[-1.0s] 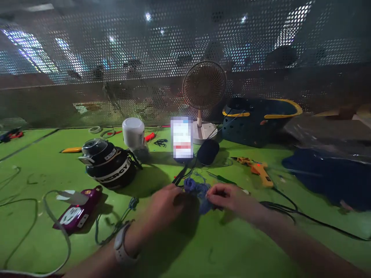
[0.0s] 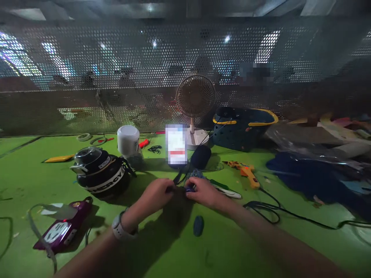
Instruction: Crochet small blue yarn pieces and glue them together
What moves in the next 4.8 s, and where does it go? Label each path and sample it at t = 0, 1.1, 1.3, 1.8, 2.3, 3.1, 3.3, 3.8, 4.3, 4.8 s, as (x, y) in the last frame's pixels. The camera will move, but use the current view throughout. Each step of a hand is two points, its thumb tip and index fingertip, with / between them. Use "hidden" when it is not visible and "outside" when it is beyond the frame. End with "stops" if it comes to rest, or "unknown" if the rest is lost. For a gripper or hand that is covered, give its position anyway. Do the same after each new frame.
blue crocheted piece with yarn loop: (197, 175) (199, 178) (195, 178) (196, 173) (198, 176) (190, 176) (194, 179) (198, 186) (198, 188) (201, 192)
rounded blue crocheted piece: (190, 188) (192, 192) (189, 196) (189, 196) (189, 196) (189, 196) (189, 196) hidden hidden hidden
white thread snips: (228, 192) (228, 192) (228, 192) (228, 192) (228, 192) (228, 192) hidden hidden hidden (223, 187)
left hand: (169, 190)/(173, 194) (186, 190)/(189, 185) (180, 183)/(182, 175) (201, 181)/(199, 174) (198, 182)/(198, 176) (186, 177)/(188, 174) (189, 178)/(190, 175) (196, 184)/(198, 181) (200, 186)/(199, 179) (201, 193)/(203, 188)
right hand: (188, 195)/(185, 189) (205, 185)/(197, 176) (205, 182)/(196, 178) (205, 176)/(204, 170) (213, 169)/(211, 162) (228, 164)/(224, 162) (208, 183)/(205, 178) (200, 189)/(204, 189) (207, 186)/(210, 192) (218, 172)/(221, 181)

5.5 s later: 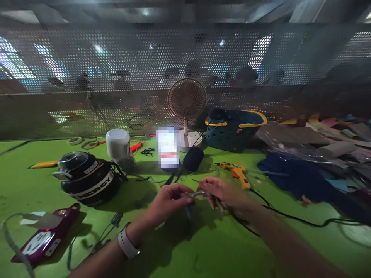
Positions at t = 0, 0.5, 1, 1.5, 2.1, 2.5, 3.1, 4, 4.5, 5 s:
blue crocheted piece with yarn loop: (190, 197) (191, 200) (181, 194) (186, 200) (190, 203) (185, 200) (197, 198) (193, 206) (195, 201) (191, 194)
white thread snips: (217, 201) (216, 195) (231, 185) (207, 195) (203, 198) (209, 191) hidden hidden hidden hidden
left hand: (195, 202)/(194, 196) (189, 194)/(192, 191) (190, 199)/(193, 185) (193, 205)/(197, 184) (194, 208)/(197, 187) (189, 204)/(193, 174) (192, 197)/(195, 185) (191, 203)/(191, 211) (166, 199)/(168, 196) (171, 193)/(170, 196)
right hand: (199, 182)/(200, 190) (223, 201)/(218, 196) (234, 191)/(229, 194) (203, 189)/(214, 205) (201, 191)/(215, 208) (207, 187)/(207, 191) (205, 200)/(195, 200) (195, 202)/(198, 210) (194, 199)/(197, 202) (192, 189)/(194, 194)

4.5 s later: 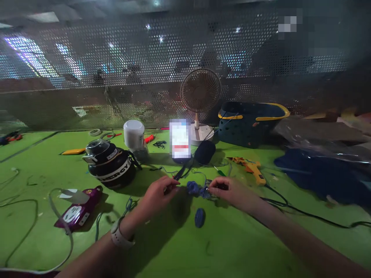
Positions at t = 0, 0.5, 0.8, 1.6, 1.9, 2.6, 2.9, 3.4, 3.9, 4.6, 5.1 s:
blue crocheted piece with yarn loop: (207, 192) (203, 184) (203, 187) (210, 194) (207, 196) (211, 197) (208, 194) (203, 188) (203, 191) (198, 198) (192, 186)
rounded blue crocheted piece: (193, 188) (191, 188) (191, 186) (185, 182) (179, 177) (183, 188) (188, 189) (199, 198) (203, 197) (196, 202) (189, 191)
left hand: (179, 188)/(180, 185) (183, 183)/(182, 185) (188, 189)/(188, 182) (184, 183)/(185, 180) (178, 178)/(180, 171) (184, 188)/(185, 186) (188, 188)/(188, 186) (196, 198)/(199, 194) (192, 203)/(199, 196) (193, 202)/(195, 186) (187, 192)/(191, 179)
right hand: (207, 189)/(209, 192) (205, 180)/(206, 185) (204, 183)/(205, 188) (212, 192)/(210, 193) (205, 201)/(203, 197) (213, 195)/(209, 190) (215, 200)/(213, 198) (208, 189)/(208, 188) (209, 191)/(207, 191) (204, 193)/(206, 189) (208, 194)/(210, 192)

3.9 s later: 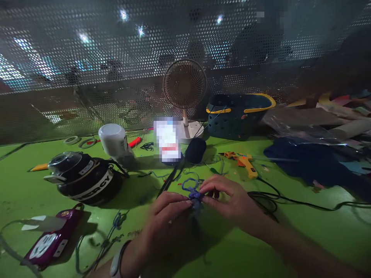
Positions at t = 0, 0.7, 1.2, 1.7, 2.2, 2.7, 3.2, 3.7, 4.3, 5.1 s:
blue crocheted piece with yarn loop: (195, 197) (191, 206) (182, 194) (176, 191) (178, 193) (180, 195) (183, 199) (186, 203) (187, 206) (184, 208)
rounded blue crocheted piece: (195, 205) (188, 212) (179, 200) (173, 196) (175, 198) (177, 199) (180, 204) hidden hidden hidden
oval blue crocheted piece: (195, 227) (195, 227) (195, 227) (199, 218) (199, 219) (196, 192) (201, 187) (195, 196) (194, 202) hidden
left hand: (185, 212)/(191, 205) (185, 211)/(186, 193) (178, 201)/(181, 186) (175, 196)/(173, 186) (175, 198)/(178, 190) (178, 198)/(177, 191) (181, 204)/(179, 183) (185, 209)/(185, 188) (184, 212)/(186, 191) (182, 212)/(187, 198)
right hand: (202, 197)/(199, 197) (196, 199)/(198, 194) (200, 199)/(203, 196) (199, 226)/(198, 221) (202, 223)/(197, 222) (197, 197)/(196, 188) (199, 191)/(200, 189) (197, 197)/(198, 196) (199, 199)/(195, 199) (203, 209)/(194, 204)

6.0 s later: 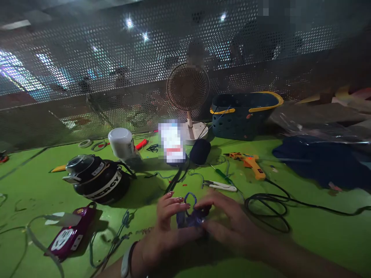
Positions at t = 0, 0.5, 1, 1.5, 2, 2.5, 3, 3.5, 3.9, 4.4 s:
blue crocheted piece with yarn loop: (194, 219) (206, 224) (195, 218) (199, 224) (191, 186) (192, 181) (191, 179) (187, 183) (186, 185) (183, 182)
left hand: (196, 226)/(200, 230) (197, 234)/(209, 237) (190, 218)/(200, 210) (201, 219)/(201, 214) (192, 180)/(194, 180) (192, 180)/(194, 177) (192, 180)/(192, 176) (188, 189)/(188, 175) (186, 184)/(186, 172) (183, 182)/(181, 172)
right hand: (205, 222)/(197, 211) (205, 196)/(200, 181) (222, 178)/(217, 171) (213, 172)/(203, 143) (202, 157)/(197, 134) (198, 167)/(202, 137) (198, 165)/(200, 141) (190, 172)/(191, 176) (200, 160)/(198, 164) (187, 191)/(188, 181)

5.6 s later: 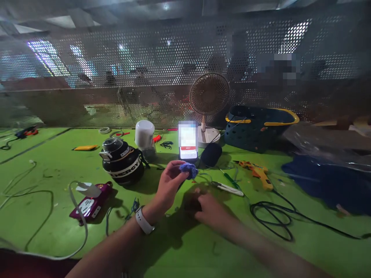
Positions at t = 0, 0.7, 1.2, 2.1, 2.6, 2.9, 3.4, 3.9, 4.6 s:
blue crocheted piece with yarn loop: (188, 171) (199, 183) (199, 182) (200, 183) (201, 186) (205, 193) (208, 203) (210, 203) (210, 200)
oval blue crocheted piece: hidden (221, 170) (217, 172) (216, 175) (214, 173) (215, 175) (212, 186) (216, 179) (214, 181)
left hand: (190, 172)/(185, 165) (199, 188)/(197, 173) (199, 187)/(197, 174) (201, 189)/(198, 174) (202, 186)/(200, 180) (209, 194)/(206, 191) (212, 213)/(211, 202) (212, 208)/(208, 187) (212, 204)/(207, 185)
right hand: (196, 213)/(189, 209) (217, 176)/(224, 170) (215, 179)/(214, 170) (216, 177)/(217, 167) (214, 176)/(213, 169) (218, 180)/(209, 178) (210, 181)/(213, 192) (217, 174)/(216, 182) (215, 179)/(212, 184)

